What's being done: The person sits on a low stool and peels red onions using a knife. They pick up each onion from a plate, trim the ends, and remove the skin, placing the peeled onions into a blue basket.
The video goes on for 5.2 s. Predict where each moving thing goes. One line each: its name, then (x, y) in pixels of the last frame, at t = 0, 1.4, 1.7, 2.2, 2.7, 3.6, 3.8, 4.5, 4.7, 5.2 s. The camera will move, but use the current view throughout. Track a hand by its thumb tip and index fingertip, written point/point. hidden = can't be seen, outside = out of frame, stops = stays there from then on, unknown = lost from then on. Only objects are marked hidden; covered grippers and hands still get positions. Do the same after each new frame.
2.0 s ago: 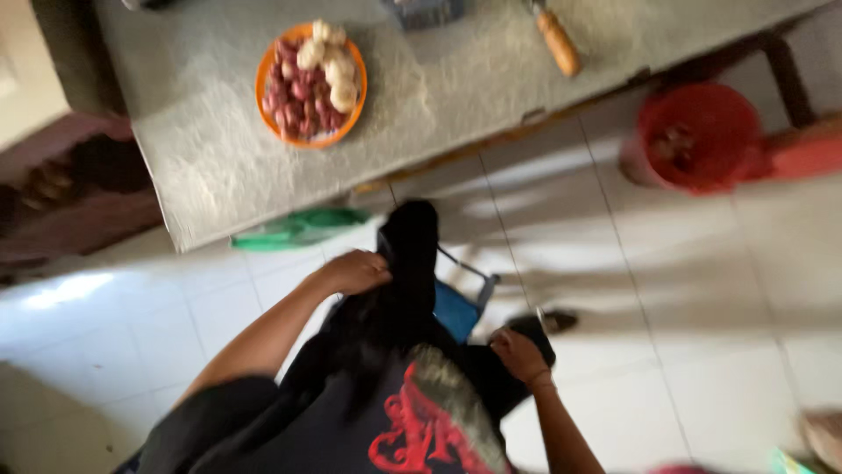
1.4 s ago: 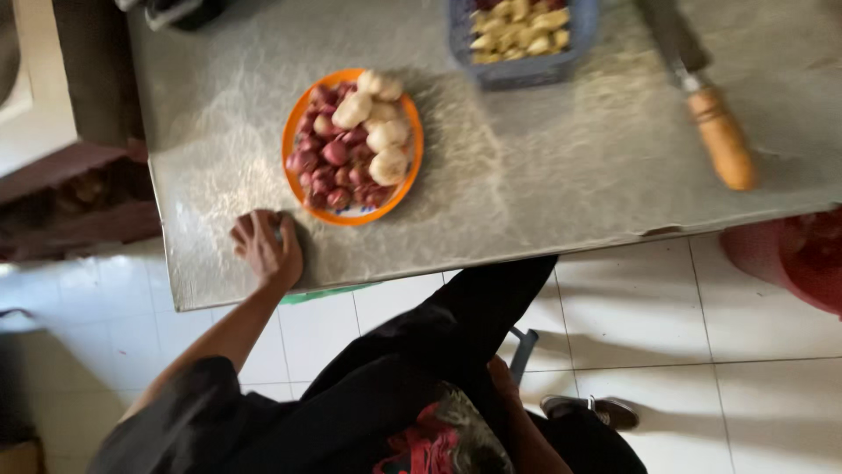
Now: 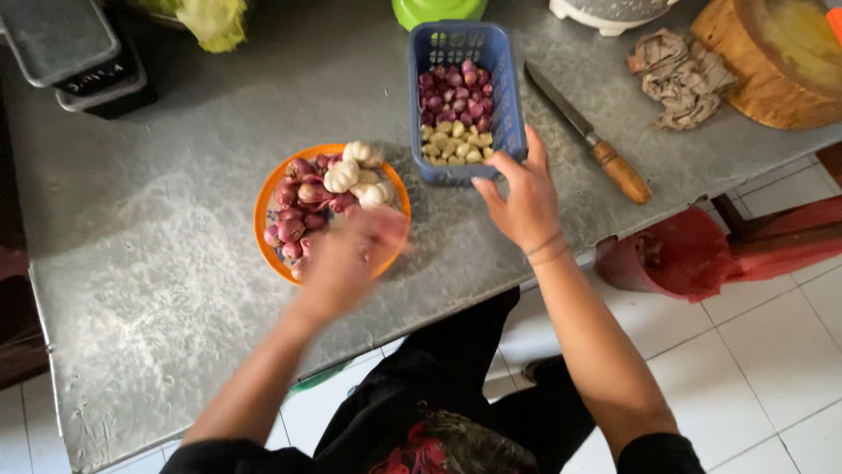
blue plastic basket: (464, 100) (522, 152) (522, 152) (522, 152) (522, 152) (522, 152) (522, 152) (522, 152) (522, 152) (514, 120)
wooden-handled knife: (589, 136) (589, 136) (589, 136) (589, 136) (687, 184) (538, 238) (535, 235) (505, 219) (464, 220) (509, 142)
small red onion: hidden (489, 204) (508, 230) (573, 236) (556, 240) (548, 204) (546, 207) (502, 208) (436, 221) (450, 216)
left hand: (399, 244)/(400, 238) (494, 223)/(498, 196) (512, 247)/(521, 225) (573, 259)/(592, 220) (561, 260)/(580, 235) (551, 220)/(551, 191) (549, 222)/(549, 194) (504, 229)/(508, 194) (442, 237)/(443, 208) (449, 231)/(447, 209)
right hand: (479, 182)/(492, 165) (625, 115)/(632, 88) (596, 130)/(609, 107) (630, 168)/(659, 148) (666, 201)/(694, 180) (556, 274)/(592, 207) (556, 271)/(586, 206) (523, 257)/(528, 219) (482, 248)/(484, 194) (520, 151)/(494, 152)

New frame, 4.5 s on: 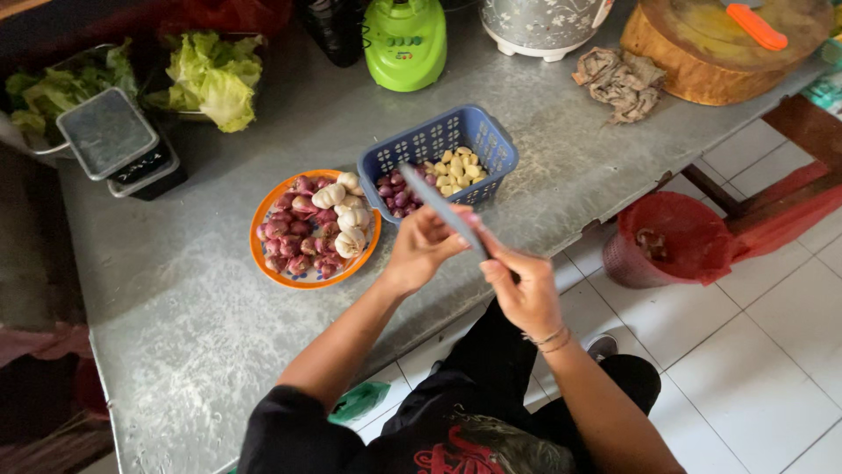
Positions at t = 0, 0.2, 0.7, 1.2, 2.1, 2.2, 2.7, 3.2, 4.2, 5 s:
blue plastic basket: (438, 161) (438, 161) (448, 146) (473, 133) (453, 138) stops
wooden-handled knife: (464, 232) (426, 242) (445, 174) (484, 146) (345, 261) (350, 258) (360, 256) (365, 250) (365, 253) (363, 246)
small red onion: (463, 224) (410, 246) (422, 239) (384, 240) (393, 236) (393, 251) (398, 232) stops
left hand: (467, 241)/(467, 211) (418, 259)/(415, 234) (423, 252)/(418, 233) (390, 255)/(384, 237) (403, 259)/(397, 236) (404, 259)/(400, 237) (400, 254)/(397, 231) stops
right hand: (482, 261)/(480, 227) (446, 259)/(440, 213) (468, 173)/(451, 178) (513, 167)/(497, 146) (399, 273)/(392, 234) (404, 266)/(395, 234) (413, 276)/(404, 227) (409, 269)/(400, 229) (410, 274)/(402, 226) (417, 271)/(410, 221)

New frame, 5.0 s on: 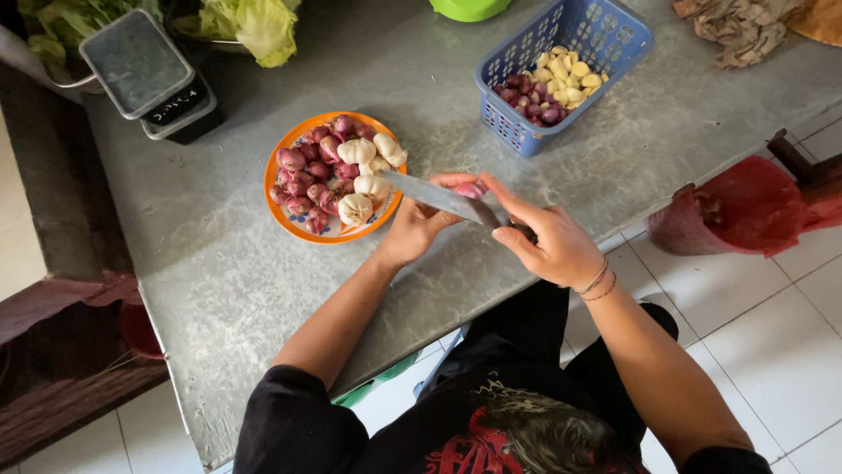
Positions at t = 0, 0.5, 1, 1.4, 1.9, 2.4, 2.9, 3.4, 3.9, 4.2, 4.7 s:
wooden-handled knife: (471, 209) (471, 199) (471, 203) (467, 207) (505, 203) (464, 219) (503, 197) (464, 222) (492, 198) (467, 223) (467, 210)
right hand: (497, 234)/(490, 176) (490, 226)/(481, 189) (489, 230)/(480, 187) (487, 230)/(481, 188) (507, 217)/(492, 183) (487, 241)/(476, 189) (504, 216)/(491, 178) (486, 242)/(473, 197) (512, 225)/(496, 182) (494, 244)/(482, 190) (492, 231)/(478, 193)

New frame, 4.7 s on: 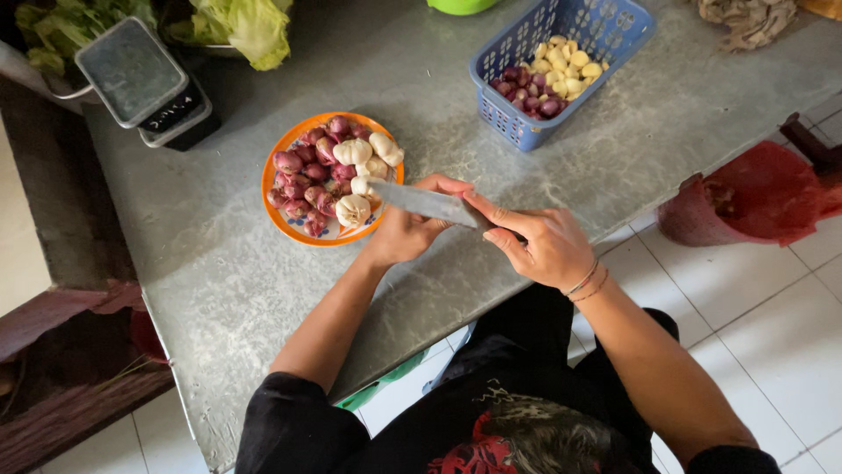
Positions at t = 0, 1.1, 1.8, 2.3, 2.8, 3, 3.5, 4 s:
wooden-handled knife: (458, 211) (482, 148) (488, 227) (515, 195) (551, 193) (528, 204) (524, 185) (538, 186)
small red onion: (459, 196) (442, 184) hidden hidden hidden hidden hidden hidden
pale green lettuce head: (242, 28) (242, 28) (242, 28) (242, 28) (242, 28) (242, 28) outside outside
left hand: (461, 218)/(468, 190) (443, 199)/(438, 162) unknown
right hand: (484, 231)/(468, 193) (500, 166)/(491, 118) (509, 247)/(497, 212) (535, 222)/(515, 191) (557, 218)/(536, 187) (532, 217)/(515, 188) (528, 209)/(516, 169) (531, 192)/(518, 157)

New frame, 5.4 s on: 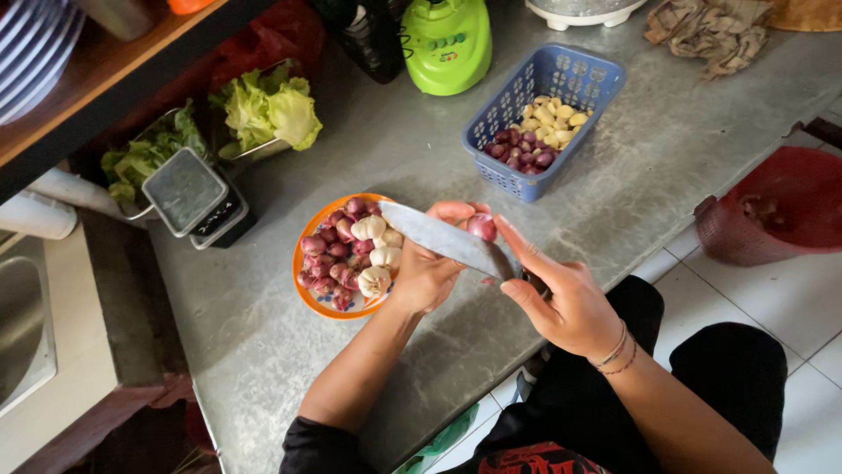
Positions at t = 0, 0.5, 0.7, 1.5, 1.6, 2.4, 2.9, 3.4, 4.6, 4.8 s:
wooden-handled knife: (480, 255) (481, 250) (476, 250) (518, 218) (533, 210) (471, 241) (483, 221) (468, 243) (484, 218) (511, 232)
small red onion: (482, 228) (481, 226) (479, 226) (467, 216) (461, 211) (466, 220) (467, 221) (470, 220) stops
left hand: (473, 256)/(467, 213) (476, 254)/(468, 213) (475, 254)/(468, 213) (459, 230)/(461, 198) (453, 226)/(455, 195) (465, 243)/(462, 205) (465, 235)/(464, 208) (460, 241)/(458, 210) (460, 230)/(468, 210) (457, 227)/(468, 204)
right hand: (506, 284)/(506, 221) (507, 280)/(500, 227) (505, 280)/(497, 227) (535, 234)/(512, 236) (540, 233)/(516, 219) (493, 267)/(484, 212) (505, 254)/(492, 216) (492, 268)/(493, 210) (503, 248)/(491, 210) (516, 245)/(496, 209)

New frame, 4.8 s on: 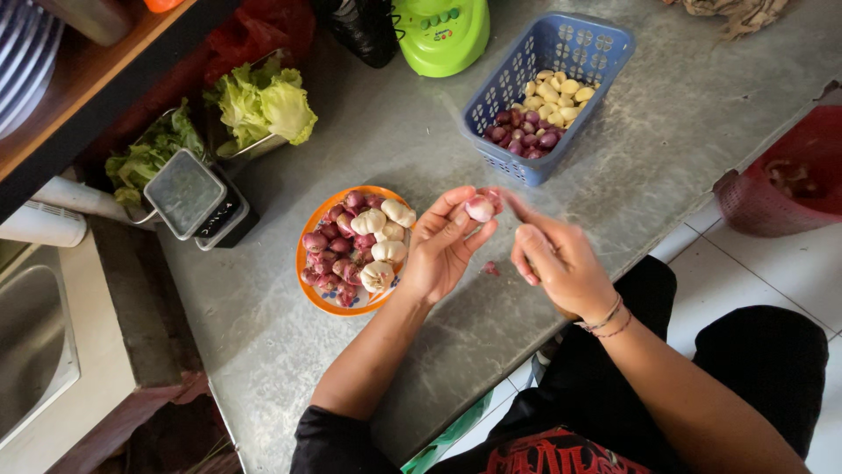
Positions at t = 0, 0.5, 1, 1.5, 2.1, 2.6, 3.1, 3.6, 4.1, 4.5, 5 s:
wooden-handled knife: (516, 217) (481, 223) (511, 206) (526, 200) (516, 202) (484, 238) (481, 245) (527, 202) (482, 233) (519, 214) (475, 237)
left hand: (460, 215)/(470, 190) (471, 226)/(475, 195) (460, 218)/(466, 192) (461, 218)/(466, 196) (479, 229)/(473, 195) (481, 234)/(476, 197) (483, 244)/(483, 205) (473, 237)/(473, 203) stops
right hand: (521, 231)/(500, 194) (510, 251)/(496, 208) (524, 233)/(507, 191) (528, 223)/(510, 187) (530, 234)/(524, 178) (517, 263)/(501, 203) (512, 268)/(490, 214) (537, 235)/(514, 198) (504, 258)/(495, 209) (524, 243)/(507, 200) (502, 262)/(491, 213)

